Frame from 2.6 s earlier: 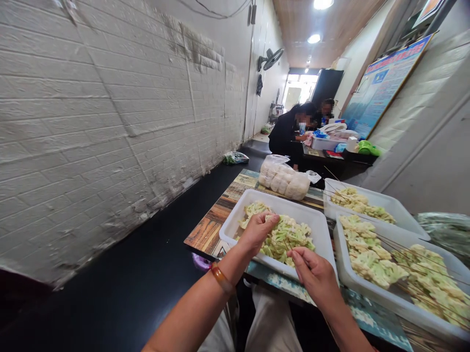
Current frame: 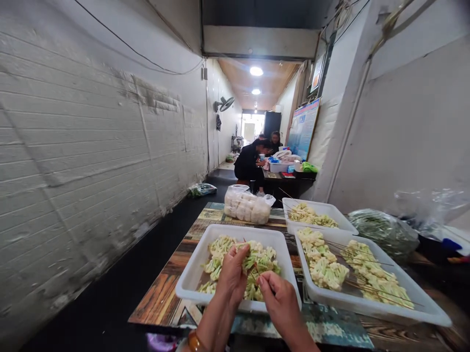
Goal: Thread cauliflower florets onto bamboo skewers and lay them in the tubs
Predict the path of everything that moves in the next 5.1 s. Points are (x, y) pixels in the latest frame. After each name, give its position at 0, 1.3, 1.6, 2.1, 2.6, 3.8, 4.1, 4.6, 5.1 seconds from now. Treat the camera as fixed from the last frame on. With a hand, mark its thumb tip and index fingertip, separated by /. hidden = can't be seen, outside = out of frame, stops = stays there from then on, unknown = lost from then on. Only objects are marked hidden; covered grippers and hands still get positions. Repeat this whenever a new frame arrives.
left hand: (251, 245)/(246, 246) (258, 247)/(253, 251) (257, 251)/(252, 247) (262, 259)/(257, 251) (263, 260)/(259, 255) (254, 248)/(255, 252) (255, 251)/(255, 255) (258, 255)/(258, 258) (254, 253)/(254, 256)

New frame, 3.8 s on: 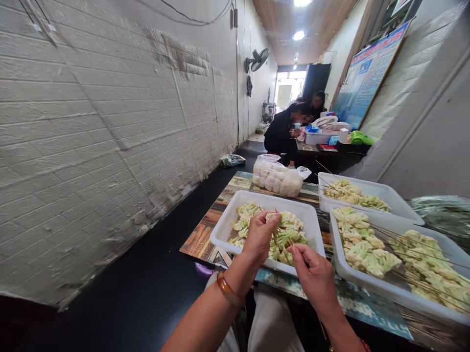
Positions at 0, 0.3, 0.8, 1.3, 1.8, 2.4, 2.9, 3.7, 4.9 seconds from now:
bamboo skewer with cauliflower: (287, 233) (287, 232) (289, 233) (285, 233) (286, 231) (286, 230) (286, 231) (296, 227) (319, 218)
left hand: (282, 215)/(282, 218) (283, 217)/(282, 221) (285, 222)/(285, 224) (282, 219)/(280, 222) (288, 230)/(281, 220) (288, 226)/(282, 221) (283, 218)/(279, 219) (262, 206)/(268, 209) (265, 211)/(265, 214)
right hand: (295, 249)/(288, 253) (295, 249)/(288, 254) (294, 248)/(289, 254) (291, 249)/(285, 253) (291, 249)/(285, 251) (291, 248)/(285, 249) (290, 247)/(285, 250) (299, 239)/(294, 239) (316, 233)/(313, 230)

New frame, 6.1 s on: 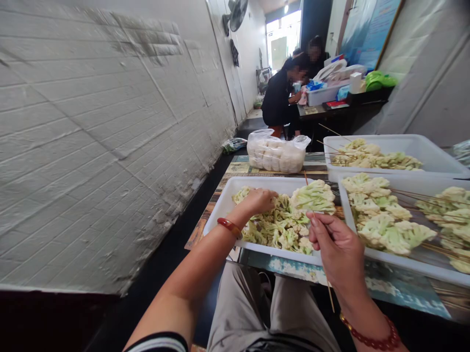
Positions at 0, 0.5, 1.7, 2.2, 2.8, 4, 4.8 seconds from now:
bamboo skewer with cauliflower: (312, 199) (303, 202) (277, 225) (275, 230) stops
small cauliflower floret: (275, 200) (272, 195) (248, 214) (245, 215) stops
left hand: (272, 205)/(278, 199) (273, 193)/(272, 190) (248, 210)/(249, 205) (247, 212)/(245, 207) (243, 212)/(242, 206) (242, 212)/(241, 206) (240, 209)/(241, 208)
right hand: (312, 220)/(307, 215) (304, 223)/(300, 220) (286, 250)/(283, 239) (284, 253)/(281, 245) (283, 254)/(280, 244) stops

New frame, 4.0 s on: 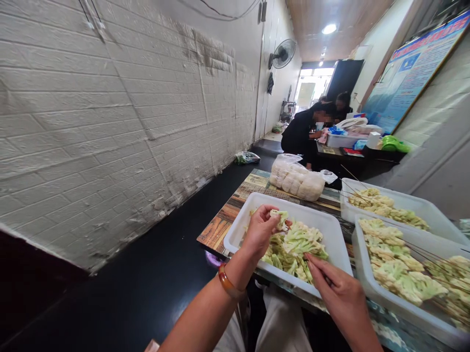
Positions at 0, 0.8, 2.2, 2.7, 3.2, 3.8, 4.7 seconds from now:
small cauliflower floret: (279, 219) (280, 219) (281, 221) (283, 224) (283, 224) (287, 226) (297, 220)
left hand: (286, 216)/(278, 211) (282, 213)/(277, 213) (286, 218)/(281, 222) (289, 222)/(283, 225) (288, 219)/(286, 224) (295, 225)/(292, 228) (282, 207)/(289, 212)

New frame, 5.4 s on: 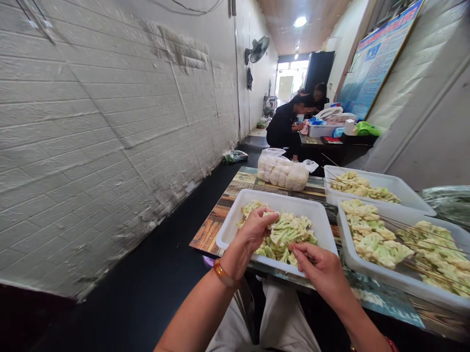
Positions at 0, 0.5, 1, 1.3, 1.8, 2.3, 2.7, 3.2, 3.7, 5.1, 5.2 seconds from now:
bamboo skewer with cauliflower: (289, 232) (290, 232) (289, 232) (294, 232) (287, 226) (291, 221) (363, 209) (418, 216) (371, 210) (367, 216) (367, 216)
left hand: (281, 216)/(274, 219) (281, 212)/(280, 214) (281, 216)/(279, 215) (283, 215)/(277, 214) (290, 210)/(282, 211) unknown
right hand: (294, 250)/(288, 251) (295, 249)/(290, 253) (296, 250)/(290, 249) (299, 248)/(290, 247) (301, 243)/(296, 247) (308, 241)/(301, 246) (379, 230)/(356, 230) (462, 233)/(441, 232) (400, 221)/(399, 231) (373, 234)/(361, 226) (374, 233)/(361, 223)

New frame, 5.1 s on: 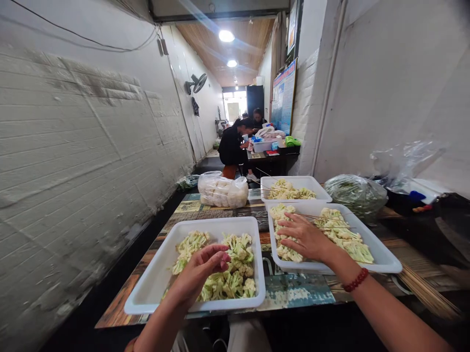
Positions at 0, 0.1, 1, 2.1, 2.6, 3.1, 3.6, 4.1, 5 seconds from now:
bare bamboo skewer: hidden hidden hidden hidden (219, 251) (237, 270) (248, 282) (253, 277) (247, 285)
cauliflower floret: hidden hidden hidden hidden hidden hidden (229, 250) (236, 246) (201, 252)
left hand: (223, 253)/(228, 251) (223, 253)/(228, 250) (220, 253)/(224, 249) (174, 261)/(178, 245) (176, 264)/(185, 255) (183, 266)/(191, 254) (198, 257)/(204, 251) (235, 246)/(241, 243) (206, 253)/(207, 246)
right hand: (283, 241)/(277, 236) (283, 241)/(277, 234) (305, 228)/(297, 212) (212, 260)/(212, 255) (220, 250)/(216, 246) (228, 249)/(229, 246) (243, 253)/(242, 248) (245, 246)/(244, 240) (236, 251)/(233, 249)

